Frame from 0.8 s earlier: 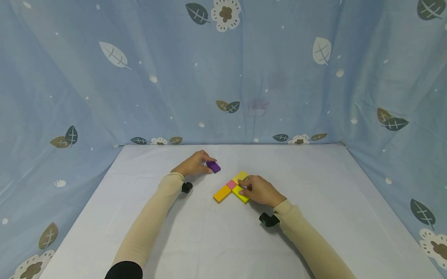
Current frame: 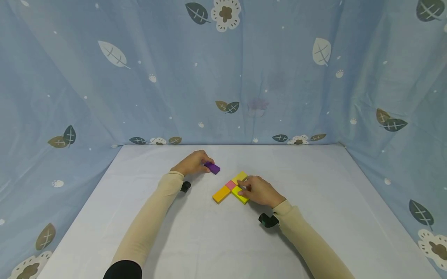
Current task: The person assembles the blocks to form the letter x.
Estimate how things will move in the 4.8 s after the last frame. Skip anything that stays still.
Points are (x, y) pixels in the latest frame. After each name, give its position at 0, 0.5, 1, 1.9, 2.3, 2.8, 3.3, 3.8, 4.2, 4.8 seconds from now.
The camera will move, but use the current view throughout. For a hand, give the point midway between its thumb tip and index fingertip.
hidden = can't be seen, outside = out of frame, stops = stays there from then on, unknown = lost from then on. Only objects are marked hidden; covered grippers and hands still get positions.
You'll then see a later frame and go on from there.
purple rectangular block: (213, 167) (213, 168) (213, 169) (212, 171) (213, 172) (213, 172) (214, 173) (215, 174) stops
left hand: (210, 168) (210, 169) (210, 170) (209, 172) (210, 173) (210, 173) (212, 174) (212, 175) stops

